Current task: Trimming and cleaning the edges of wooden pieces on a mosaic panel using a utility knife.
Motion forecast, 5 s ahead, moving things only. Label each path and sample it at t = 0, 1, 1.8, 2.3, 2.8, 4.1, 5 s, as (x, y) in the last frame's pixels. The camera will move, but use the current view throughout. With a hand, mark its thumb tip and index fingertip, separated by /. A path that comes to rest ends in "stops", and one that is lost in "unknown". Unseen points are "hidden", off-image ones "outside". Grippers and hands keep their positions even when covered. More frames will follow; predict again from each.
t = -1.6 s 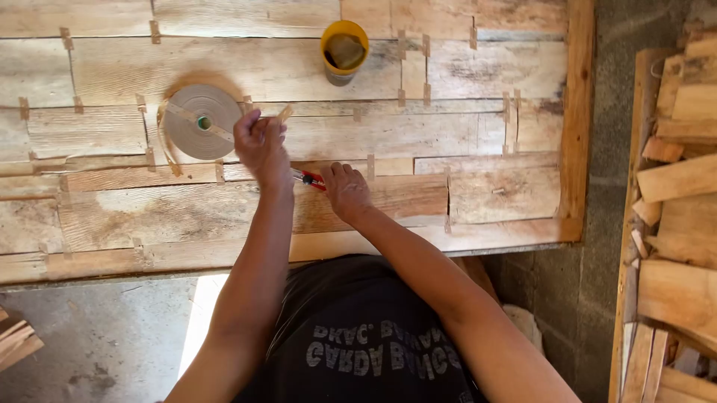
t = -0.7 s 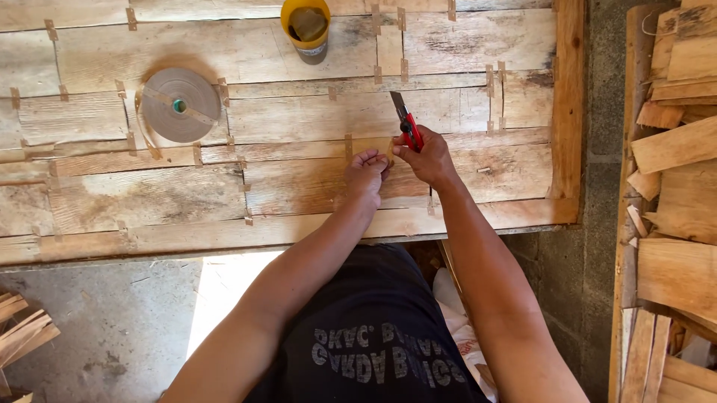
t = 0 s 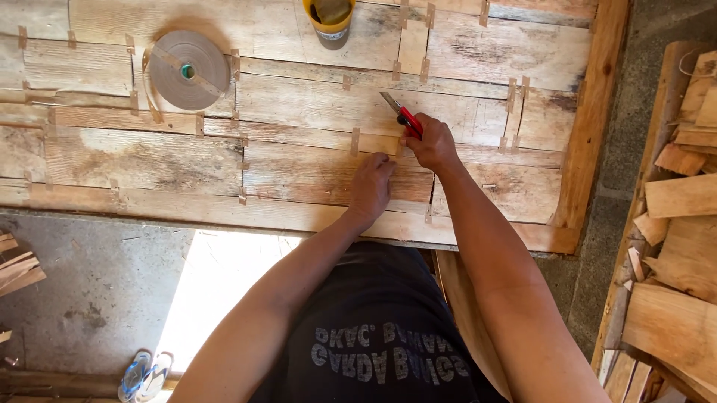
red utility knife: (406, 118) (408, 114) (414, 111) (406, 110) (411, 110) (302, 146) (357, 187)
short strip of brown paper tape: (400, 149) (397, 146) (397, 147) (395, 145) (378, 123) stops
left hand: (385, 177)/(392, 164) (386, 178)/(397, 152) (385, 178)/(397, 153) (386, 178)/(395, 153) (385, 184)/(392, 160) (298, 139)/(303, 143) (343, 178)/(350, 167)
right hand: (402, 141)/(403, 125) (397, 139)/(411, 126) (397, 137)/(416, 128) (395, 136)/(415, 126) (398, 131)/(416, 124) (412, 83)/(394, 96) (336, 194)/(339, 188)

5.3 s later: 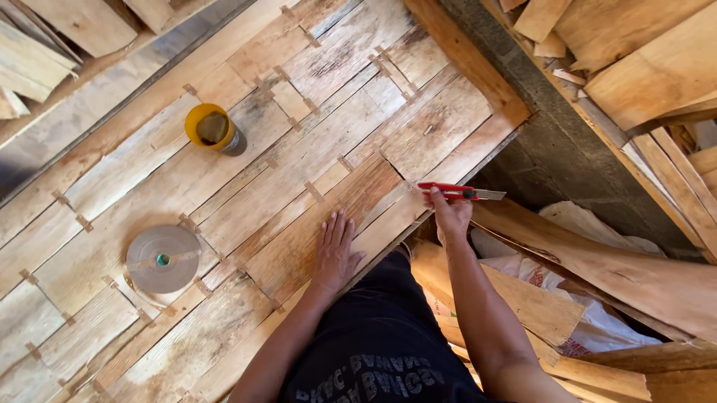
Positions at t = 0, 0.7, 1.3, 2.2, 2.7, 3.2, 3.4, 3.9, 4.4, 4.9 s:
red utility knife: (456, 191) (494, 122) (465, 69) (464, 78) (457, 107) (447, 122) (446, 120) (456, 128) (471, 119) (462, 87)
left hand: (366, 254)/(351, 219) (366, 245)/(354, 216) (375, 228)/(359, 213) (435, 185)/(436, 150) (431, 188)/(435, 152) (430, 194)/(431, 154) (432, 196)/(431, 156) (430, 198)/(429, 157) (439, 201)/(431, 156) (428, 201)/(411, 159)
right hand: (432, 189)/(434, 187) (500, 130)/(501, 117) (479, 74)/(479, 67) (482, 82)/(479, 72) (473, 104)/(475, 102) (467, 139)/(468, 102) (465, 135)/(473, 102) (478, 149)/(483, 115) (481, 128)/(477, 116) (448, 91)/(447, 93)

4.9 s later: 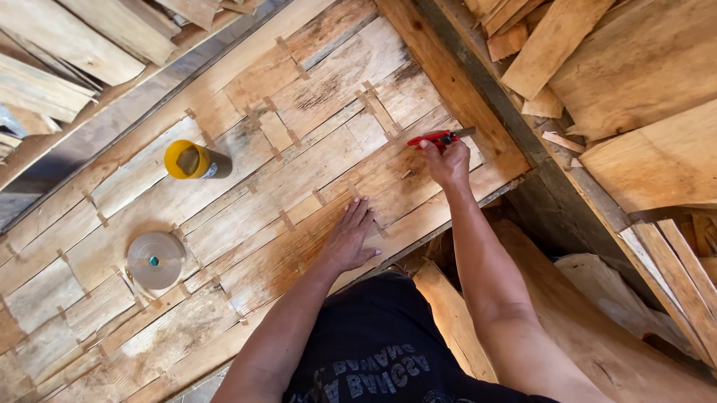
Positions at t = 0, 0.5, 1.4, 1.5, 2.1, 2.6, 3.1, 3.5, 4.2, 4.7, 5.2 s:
red utility knife: (440, 138) (434, 156) (440, 138) (439, 138) (437, 136) (433, 131) (444, 137) (434, 114) (434, 107) (423, 100) (463, 127)
left hand: (380, 255)/(372, 208) (396, 226)/(386, 179) (399, 222)/(394, 179) (399, 222)/(394, 178) (397, 223)/(393, 179) (395, 222)/(393, 180) (397, 223)/(391, 179) (395, 220)/(390, 177) (389, 218)/(390, 182) (390, 220)/(388, 187) (397, 222)/(390, 182)
right hand: (423, 141)/(424, 142) (462, 153)/(444, 147) (467, 131)/(450, 127) (469, 130)/(449, 127) (464, 125)/(444, 123) (463, 124)/(443, 121) (451, 142)/(452, 136) (441, 121)/(443, 115) (441, 124)/(451, 123) (401, 125)/(436, 113) (449, 136)/(453, 129)

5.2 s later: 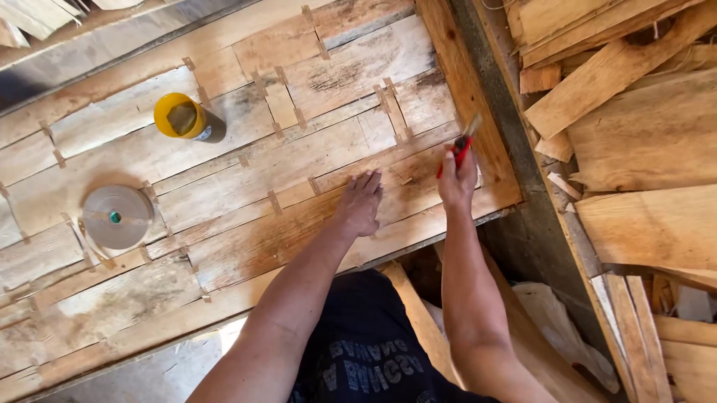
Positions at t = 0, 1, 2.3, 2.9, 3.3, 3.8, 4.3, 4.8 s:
red utility knife: (460, 149) (468, 146) (463, 159) (457, 151) (458, 164) (488, 209) (510, 215) (434, 160)
left hand: (378, 228)/(379, 187) (382, 239)/(377, 190) (375, 241)/(377, 189) (375, 243)/(373, 190) (376, 243)/(371, 189) (373, 241)/(370, 189) (374, 241)/(371, 193) (351, 260)/(339, 221)
right hand: (446, 155)/(451, 148) (467, 143)/(473, 139) (463, 149)/(468, 146) (456, 145)/(462, 142) (454, 155)/(448, 157) (488, 205)/(485, 208) (508, 202)/(504, 204) (432, 158)/(432, 155)

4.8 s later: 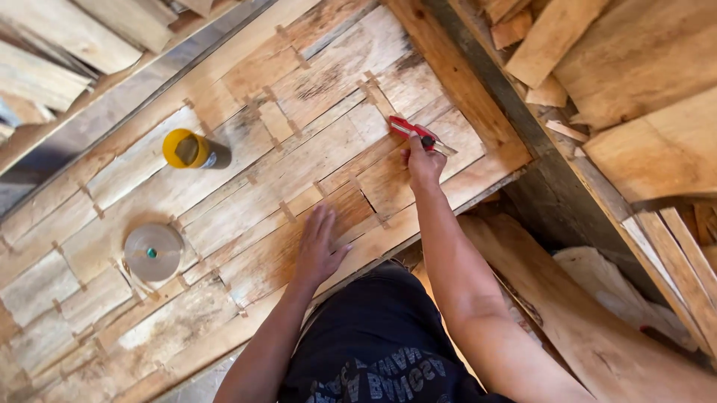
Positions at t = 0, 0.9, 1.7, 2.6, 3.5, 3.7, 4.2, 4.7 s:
red utility knife: (419, 134) (439, 139) (451, 119) (427, 72) (334, 192) (342, 196) (350, 200) (342, 194)
left hand: (351, 246)/(332, 209) (320, 279)/(275, 263) (322, 277)/(281, 263) (330, 278)/(287, 265) (295, 302)/(274, 284) (268, 321)/(251, 300) (254, 325)/(244, 310) (275, 302)/(266, 275)
right hand: (416, 133)/(417, 131) (431, 137)/(436, 141) (446, 119)/(452, 126) (424, 71)/(429, 81) (324, 198)/(328, 198) (333, 199)/(339, 196) (342, 198)/(348, 201) (337, 190)/(346, 193)

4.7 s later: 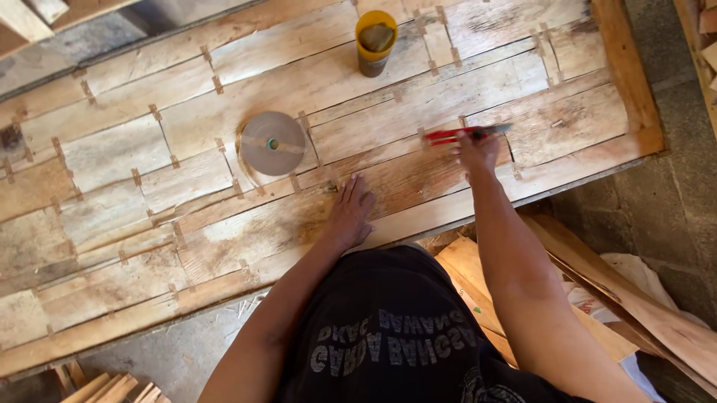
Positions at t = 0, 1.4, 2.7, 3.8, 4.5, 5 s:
red utility knife: (465, 134) (452, 127) (459, 125) (451, 124) (457, 138) (504, 118)
left hand: (373, 228)/(372, 197) (382, 213)/(376, 189) (394, 225)/(376, 188) (392, 220)/(378, 191) (384, 217)/(378, 188) (384, 217)/(377, 188)
right hand: (463, 128)/(469, 134) (440, 132)/(448, 133) (444, 129)/(455, 125) (452, 120)/(460, 123) (449, 140)/(460, 141) (491, 118)/(500, 120)

